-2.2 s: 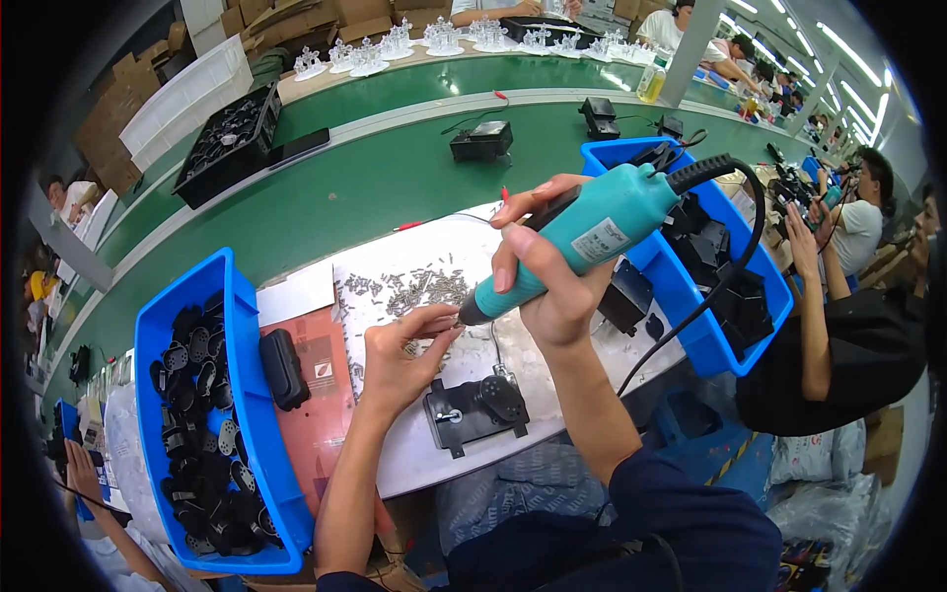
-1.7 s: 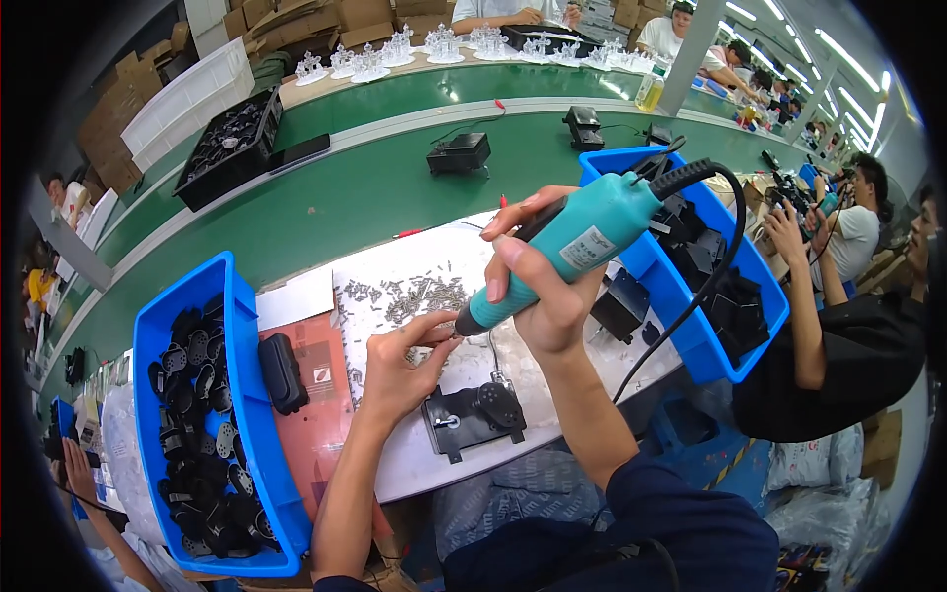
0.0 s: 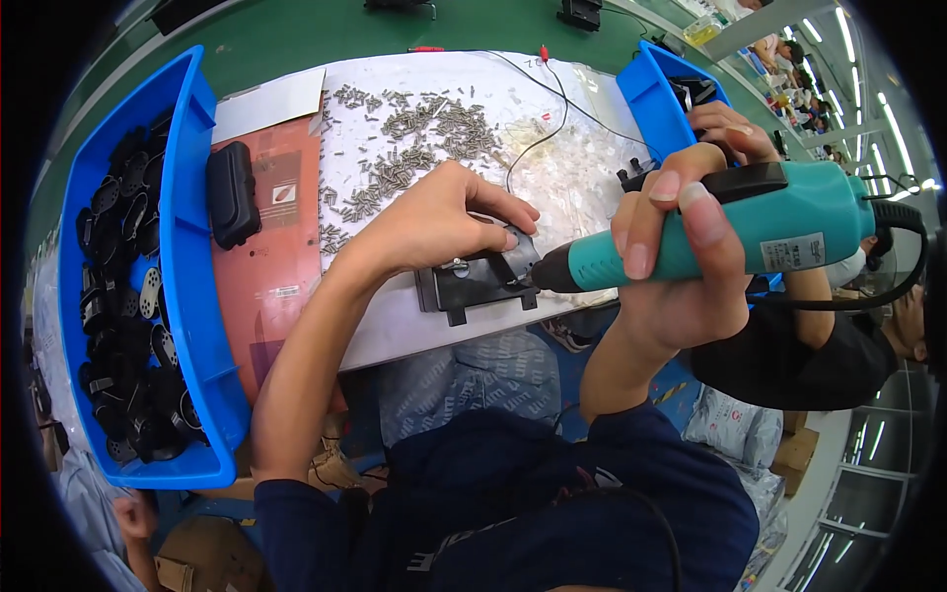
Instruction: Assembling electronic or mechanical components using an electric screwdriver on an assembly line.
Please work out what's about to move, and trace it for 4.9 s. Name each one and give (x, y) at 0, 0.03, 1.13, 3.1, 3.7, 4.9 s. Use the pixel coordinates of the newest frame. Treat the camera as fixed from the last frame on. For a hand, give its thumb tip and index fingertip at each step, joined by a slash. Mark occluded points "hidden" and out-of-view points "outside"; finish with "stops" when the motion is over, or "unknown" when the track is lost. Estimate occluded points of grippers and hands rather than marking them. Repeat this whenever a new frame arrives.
teal electric screwdriver: (725, 225) (724, 224) (744, 278) (704, 120) (683, 74) (761, 228)
black gearbox unit with wire: (476, 278) (476, 278) (472, 265) (448, 271) (441, 274) (458, 217)
left hand: (504, 244)/(528, 232) (504, 244)/(528, 232) (409, 160)/(396, 145) (474, 306)/(511, 256) (470, 306)/(511, 254) (441, 231)/(531, 164)
right hand: (710, 209)/(733, 108) (704, 207)/(728, 106) (778, 268)/(797, 218) (689, 78)/(713, 67) (674, 86)/(673, 67) (776, 207)/(778, 178)

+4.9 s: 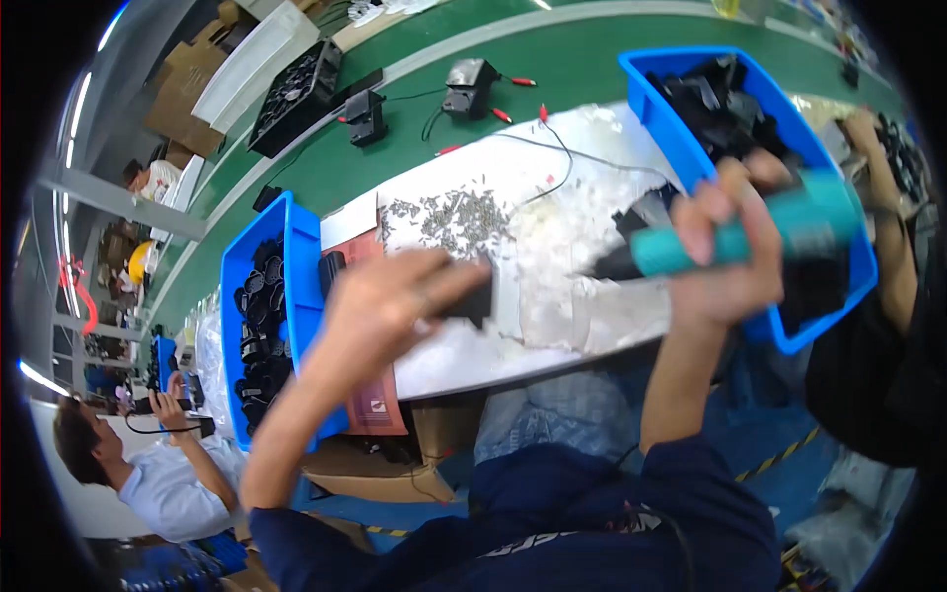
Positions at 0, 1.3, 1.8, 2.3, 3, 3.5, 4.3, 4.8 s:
teal electric screwdriver: (732, 237) (653, 272) (661, 323) (623, 312) (609, 383) (724, 402) (749, 424) (677, 408)
black gearbox unit with wire: (456, 293) (464, 82) stops
black gearbox unit with wire: (645, 222) (645, 222) (645, 222) (645, 222) (645, 222) (645, 222) (621, 224) (463, 351)
pair of black wired gearbox units: (429, 101) (401, 119) (276, 122) (222, 578) hidden hidden hidden hidden
left hand: (426, 309)/(464, 253) (363, 104)/(354, 131) (235, 92)/(230, 91) (132, 499)/(143, 503) (343, 440)/(357, 449) (350, 441)/(330, 430) (598, 216)/(581, 199) (406, 329)/(429, 333)
right hand: (742, 199)/(745, 153) (620, 271)/(647, 240) (616, 311)/(648, 274) (612, 281)/(631, 237) (590, 357)/(614, 315) (728, 406)/(756, 365) (734, 411)/(759, 380) (667, 392)/(689, 358)

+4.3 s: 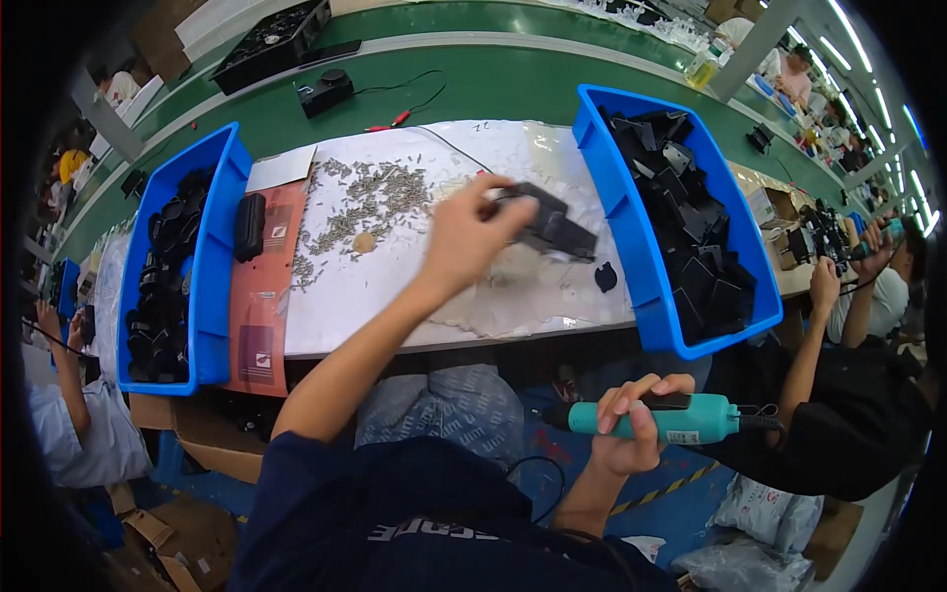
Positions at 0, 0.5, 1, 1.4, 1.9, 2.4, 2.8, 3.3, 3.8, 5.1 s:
teal electric screwdriver: (651, 419) (578, 393) (522, 379) (489, 371) (501, 372) (500, 388) (390, 374) (371, 352) (378, 359) (552, 249)
black gearbox unit with wire: (545, 222) (364, 315) (385, 306) (385, 306) (385, 306) (385, 306) (382, 311) (382, 301) (390, 295) (369, 309)
small gray plastic cam piece: hidden hidden hidden (173, 279) (253, 279) (370, 307) (374, 296) hidden hidden (375, 300)
left hand: (526, 207)/(512, 192) (314, 275)/(333, 293) (311, 277)/(341, 305) (188, 288)/(186, 270) (259, 271)/(261, 257) (374, 290)/(372, 287) (377, 279)/(379, 270) (356, 254)/(372, 233) (357, 245)/(368, 223) (336, 248)/(332, 235)
right hand: (636, 405)/(662, 378) (569, 375)/(594, 343) (503, 358)/(531, 321) (465, 353)/(486, 314) (467, 363)/(494, 327) (438, 392)/(466, 359) (388, 382)/(393, 312) (388, 358)/(374, 294) (409, 352)/(374, 307) (499, 205)/(560, 146)

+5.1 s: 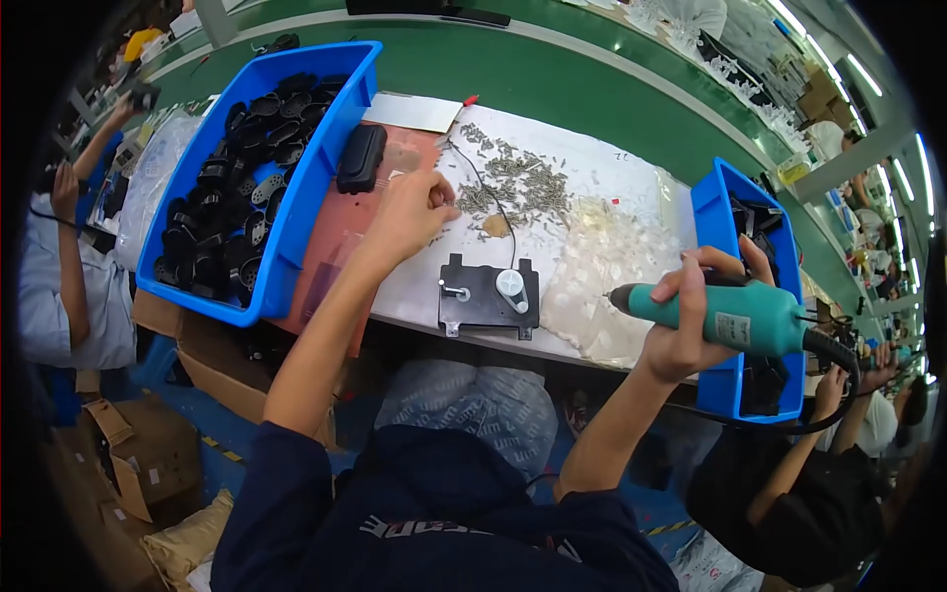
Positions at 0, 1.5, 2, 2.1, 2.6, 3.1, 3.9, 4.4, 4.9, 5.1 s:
teal electric screwdriver: (718, 314) (670, 219) (671, 268) (674, 276) (711, 375) (698, 378) (707, 414) (702, 411) (692, 406) (696, 401)
black perforated plastic cover: hidden hidden hidden (233, 137) (533, 283) (528, 293) (539, 287) (539, 287) (532, 294) (530, 296)
left hand: (450, 216)/(448, 200) (234, 133)/(238, 126) (242, 139)/(238, 137) (239, 125)/(232, 120) (492, 254)/(524, 252) (484, 252)/(534, 263) (534, 360)/(570, 307) (531, 354)/(572, 309) (527, 364)/(590, 310) (490, 326)/(536, 275)
right hand: (694, 262)/(747, 235) (625, 175)/(663, 145) (607, 228)/(650, 194) (614, 235)/(656, 202) (660, 316)/(710, 298) (648, 326)/(695, 312) (776, 455)/(806, 402) (770, 454)/(802, 399) (749, 449)/(792, 388) (759, 436)/(797, 377)

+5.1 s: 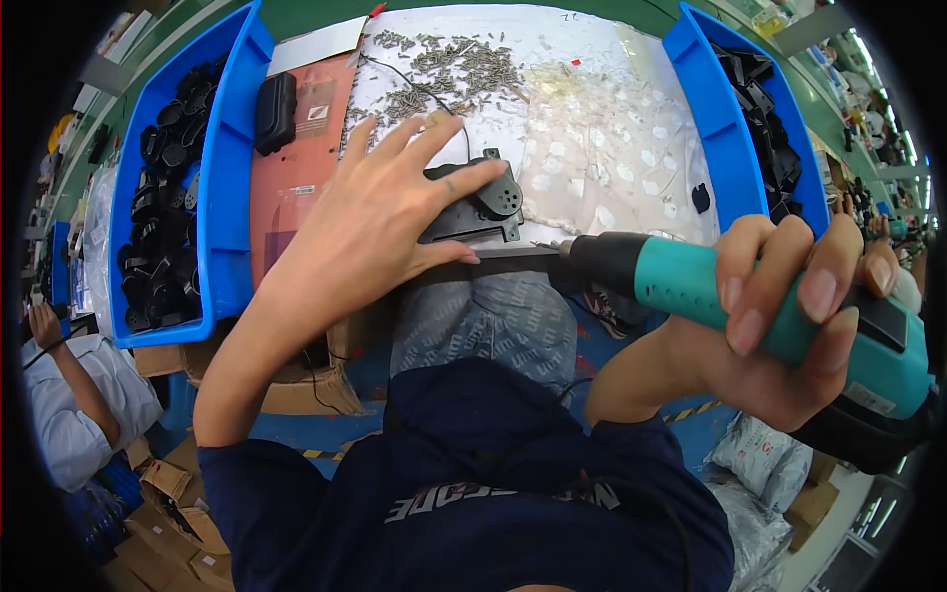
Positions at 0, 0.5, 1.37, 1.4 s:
teal electric screwdriver: (747, 303) (691, 193) (652, 144) (651, 141)
right hand: (838, 356)/(884, 269) (709, 156)/(734, 47) (645, 93)/(642, 5) (643, 89)/(642, 4)

